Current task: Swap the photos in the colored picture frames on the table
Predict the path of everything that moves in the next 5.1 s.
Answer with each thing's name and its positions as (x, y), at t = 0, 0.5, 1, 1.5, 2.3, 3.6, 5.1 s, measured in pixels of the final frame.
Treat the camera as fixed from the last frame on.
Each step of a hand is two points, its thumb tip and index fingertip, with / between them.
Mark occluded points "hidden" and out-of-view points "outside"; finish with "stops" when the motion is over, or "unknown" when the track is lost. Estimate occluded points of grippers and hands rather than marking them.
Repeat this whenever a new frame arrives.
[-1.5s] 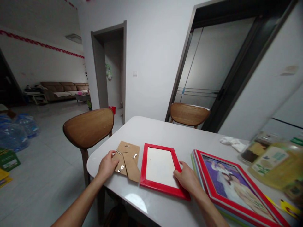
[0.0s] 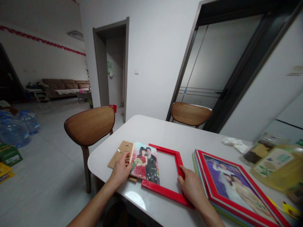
brown backing board: (122, 156) (122, 156) (122, 156) (122, 156) (122, 156) (127, 160) (170, 170)
photo of couple with red dress: (144, 162) (144, 162) (148, 150) (168, 165) (164, 168) (163, 170) hidden
left hand: (131, 163)/(132, 153) (141, 179)/(148, 166) (143, 163)/(148, 151) (152, 165)/(148, 154) (166, 190)/(163, 175) (120, 171)/(120, 157) (173, 205)/(164, 173)
right hand: (181, 174)/(180, 166) (157, 162)/(157, 158) (156, 151)/(152, 153) (178, 163)/(173, 158) (175, 167)/(177, 167) (134, 170)/(137, 162) (182, 184)/(177, 176)

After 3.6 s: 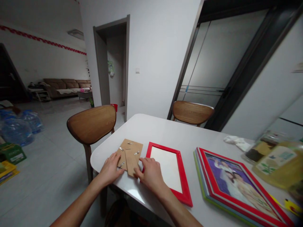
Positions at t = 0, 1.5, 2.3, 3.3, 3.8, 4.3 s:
red picture frame: (165, 170) (170, 169) (162, 163) (160, 162) stops
brown backing board: (129, 156) (172, 166) (161, 161) (159, 161) (158, 161) (155, 160)
left hand: (123, 168)/(122, 155) (175, 201)/(166, 170) (157, 186)/(155, 176) (152, 181)/(152, 172) stops
right hand: (136, 167)/(139, 159) (184, 180)/(179, 173) (170, 175)/(167, 168) (171, 161)/(169, 162) (172, 162)/(169, 163) (163, 158)/(160, 157)

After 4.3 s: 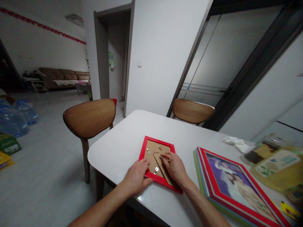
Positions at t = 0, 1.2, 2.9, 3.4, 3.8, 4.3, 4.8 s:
red picture frame: (159, 161) (159, 163) (214, 151) (255, 187) (248, 185) (175, 138) (171, 136)
photo of couple with red dress: hidden hidden (215, 150) (255, 185) (248, 183) (175, 137) (171, 134)
stack of colored picture frames: (235, 186) (235, 186) (235, 186) (235, 186) (246, 199) (180, 147) (188, 135)
left hand: (153, 180)/(152, 171) (152, 181)/(152, 169) (207, 162)/(196, 150) (230, 192)/(227, 179) (223, 190)/(217, 179) (161, 140)/(159, 139) (156, 136)/(151, 133)
right hand: (164, 157)/(160, 156) (159, 144)/(158, 146) (232, 166)/(229, 155) (278, 195)/(271, 183) (276, 203)/(263, 195) (189, 149)/(183, 144) (190, 142)/(192, 138)

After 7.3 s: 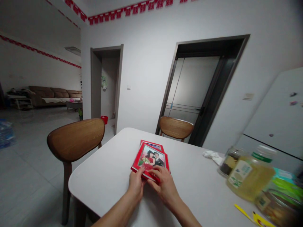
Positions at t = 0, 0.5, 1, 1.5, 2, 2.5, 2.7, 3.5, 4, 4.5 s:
red picture frame: (152, 161) (157, 203) (151, 209) (153, 214) (153, 197) (153, 204) (153, 203) (151, 200) (154, 204) (155, 204)
brown backing board: hidden (156, 203) (151, 207) (153, 212) (153, 195) (153, 202) (152, 202) (151, 199) (153, 204) (154, 204)
right hand: (151, 177)/(150, 168) (182, 198)/(169, 189) (170, 207)/(169, 193) (172, 210)/(168, 196) (169, 196)/(164, 186) (169, 200)/(165, 192) (169, 199)/(165, 193) (142, 186)/(141, 187) (152, 178)/(151, 179) (153, 189)/(149, 183)

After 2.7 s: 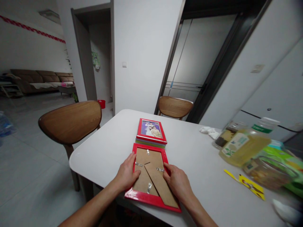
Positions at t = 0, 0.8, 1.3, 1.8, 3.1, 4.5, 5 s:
red picture frame: (151, 174) (149, 172) (152, 175) (153, 175) (151, 175) (162, 178) (164, 178)
brown backing board: (150, 173) (149, 171) (151, 175) (152, 174) (146, 163) (113, 160) (113, 160)
photo of couple with red dress: hidden hidden hidden hidden (164, 155) (149, 153) (144, 171)
left hand: (138, 171)/(137, 153) (137, 170)/(136, 154) (139, 171)/(138, 152) (140, 169)/(139, 152) (138, 155)/(139, 157) (146, 176)/(151, 160) (124, 178)/(125, 166)
right hand: (166, 170)/(162, 165) (140, 161)/(140, 162) (150, 154)/(149, 154) (151, 163)/(147, 158) (153, 172)/(150, 161) (175, 169)/(178, 158) (181, 174)/(182, 166)

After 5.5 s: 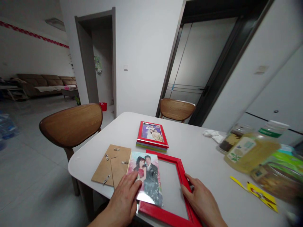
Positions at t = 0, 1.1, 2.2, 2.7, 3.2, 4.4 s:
red picture frame: (166, 186) (164, 186) (164, 186) (164, 186) (164, 186) (158, 177)
brown backing board: (113, 165) (113, 165) (113, 165) (112, 168) (160, 185) (158, 175)
photo of couple with red dress: (145, 177) (175, 189) (162, 183) (162, 183) (162, 183) hidden
left hand: (132, 201)/(144, 184) (152, 200)/(152, 180) (128, 200)/(131, 176) (105, 195)/(107, 177) (154, 212)/(155, 188) (154, 213)/(151, 186)
right hand: (184, 183)/(185, 174) (185, 177)/(180, 167) (163, 176)/(163, 167) (118, 187)/(118, 171) (178, 209)/(173, 192) (159, 207)/(153, 193)

